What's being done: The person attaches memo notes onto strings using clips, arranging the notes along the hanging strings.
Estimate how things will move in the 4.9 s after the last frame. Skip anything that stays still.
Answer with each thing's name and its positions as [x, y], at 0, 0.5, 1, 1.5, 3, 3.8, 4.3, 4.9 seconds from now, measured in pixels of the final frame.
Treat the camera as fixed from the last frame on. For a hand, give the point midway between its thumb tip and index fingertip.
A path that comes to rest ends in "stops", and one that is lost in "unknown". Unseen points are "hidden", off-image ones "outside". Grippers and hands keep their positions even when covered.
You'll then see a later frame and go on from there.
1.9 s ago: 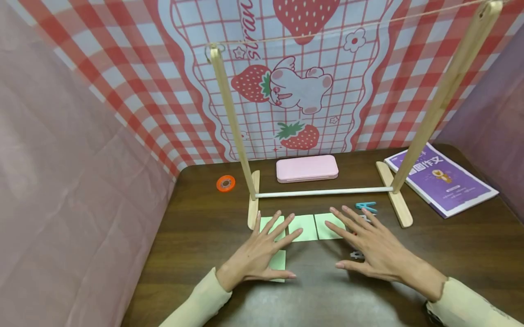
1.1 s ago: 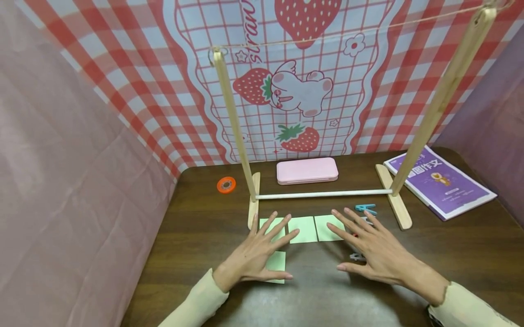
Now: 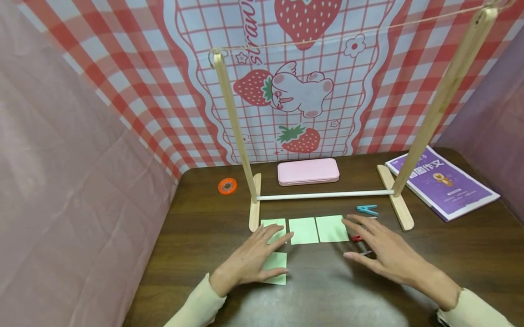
light green memo note: [277, 265] [277, 265] [277, 265] [273, 265] [276, 267] [279, 226] [277, 197] [281, 157]
gray clothespin: [359, 258] [359, 258] [359, 258] [361, 259] [358, 247] [348, 221] [337, 191] [325, 138]
left hand: [290, 251] [274, 250] [270, 256] [269, 258] [267, 259] [267, 226] [263, 202] [265, 167]
right hand: [343, 237] [356, 244] [361, 256] [366, 259] [356, 246] [343, 222] [332, 195] [325, 138]

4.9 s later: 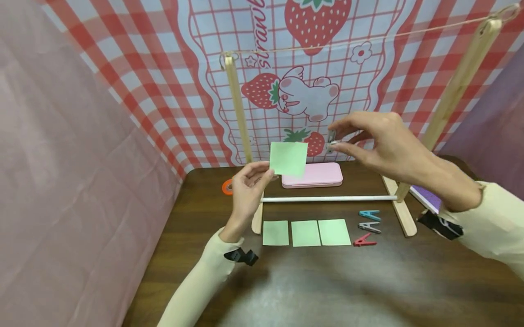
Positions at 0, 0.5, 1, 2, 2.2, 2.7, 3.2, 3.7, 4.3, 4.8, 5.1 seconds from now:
light green memo note: [288, 158] [281, 125] [277, 95] [276, 73] [276, 74] [276, 76] [276, 82] [276, 83] [277, 73] stops
gray clothespin: [332, 141] [318, 99] [303, 69] [277, 48] [277, 48] [273, 52] stops
left hand: [271, 168] [262, 135] [259, 111] [257, 89] [256, 89] [258, 89] [257, 95] [255, 101] [256, 107] [254, 124] [259, 142]
right hand: [331, 140] [320, 96] [303, 57] [274, 30] [274, 31] [269, 39] [278, 31] [311, 36] [338, 81] [352, 128] [361, 148]

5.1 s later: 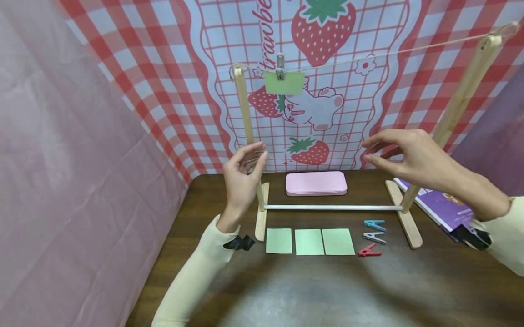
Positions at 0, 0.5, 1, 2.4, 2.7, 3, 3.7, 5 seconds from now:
left hand: [265, 149] [272, 184] [280, 213] [277, 241] [277, 240] [279, 238] [280, 244] [269, 238]
right hand: [365, 156] [373, 190] [374, 223] [372, 249] [370, 249] [371, 250] [371, 252] [368, 245]

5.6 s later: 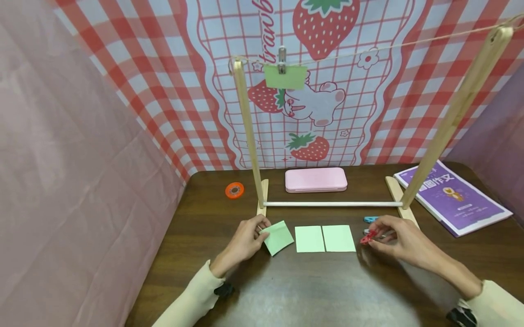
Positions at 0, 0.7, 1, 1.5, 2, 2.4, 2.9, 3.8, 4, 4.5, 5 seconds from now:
light green memo note: [278, 237] [284, 220] [290, 209] [300, 194] [305, 172] [311, 152] [316, 129] [318, 100] [318, 100] [319, 98] [323, 92]
red clothespin: [368, 237] [366, 224] [361, 209] [350, 185] [345, 156] [337, 128] [331, 88] [336, 52] [334, 52] [328, 51] [322, 63]
left hand: [269, 231] [273, 218] [278, 209] [288, 195] [293, 176] [299, 158] [302, 135] [302, 111] [302, 111] [304, 111] [307, 106]
right hand: [368, 238] [362, 221] [356, 210] [347, 190] [342, 162] [337, 130] [330, 86] [336, 36] [334, 34] [326, 35] [319, 50]

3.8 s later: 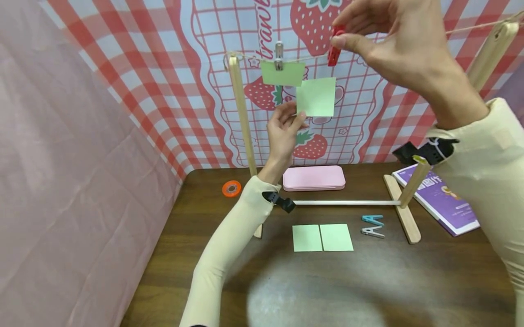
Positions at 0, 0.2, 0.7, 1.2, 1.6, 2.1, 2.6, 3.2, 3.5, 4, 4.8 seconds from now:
light green memo note: [316, 97] [316, 97] [318, 95] [322, 89] [323, 88] [323, 87] [322, 80] stops
red clothespin: [335, 47] [333, 47] [327, 47] [322, 59] [321, 61] [322, 61] stops
left hand: [300, 109] [300, 108] [302, 109] [305, 103] [305, 102] [305, 103] [305, 108] [306, 130] [309, 151] [300, 174] [295, 216]
right hand: [335, 31] [333, 29] [325, 30] [318, 45] [317, 48] [320, 46] [348, 47] [363, 106] [373, 129] [383, 163] [380, 213]

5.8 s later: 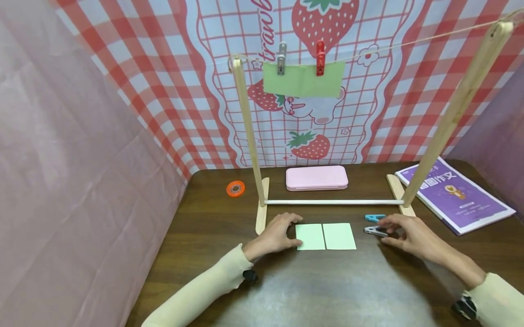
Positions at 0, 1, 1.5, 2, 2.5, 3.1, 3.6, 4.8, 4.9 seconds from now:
light green memo note: [310, 236] [309, 237] [308, 238] [307, 238] [304, 231] [305, 215] [309, 205] [323, 163] [323, 158]
gray clothespin: [375, 231] [376, 234] [377, 235] [378, 237] [377, 233] [373, 220] [368, 212] [359, 162] [358, 156]
left hand: [302, 230] [304, 234] [302, 233] [297, 228] [293, 224] [292, 213] [296, 204] [308, 166] [308, 163]
right hand: [379, 232] [378, 234] [382, 235] [383, 238] [382, 233] [376, 220] [369, 213] [359, 158] [358, 152]

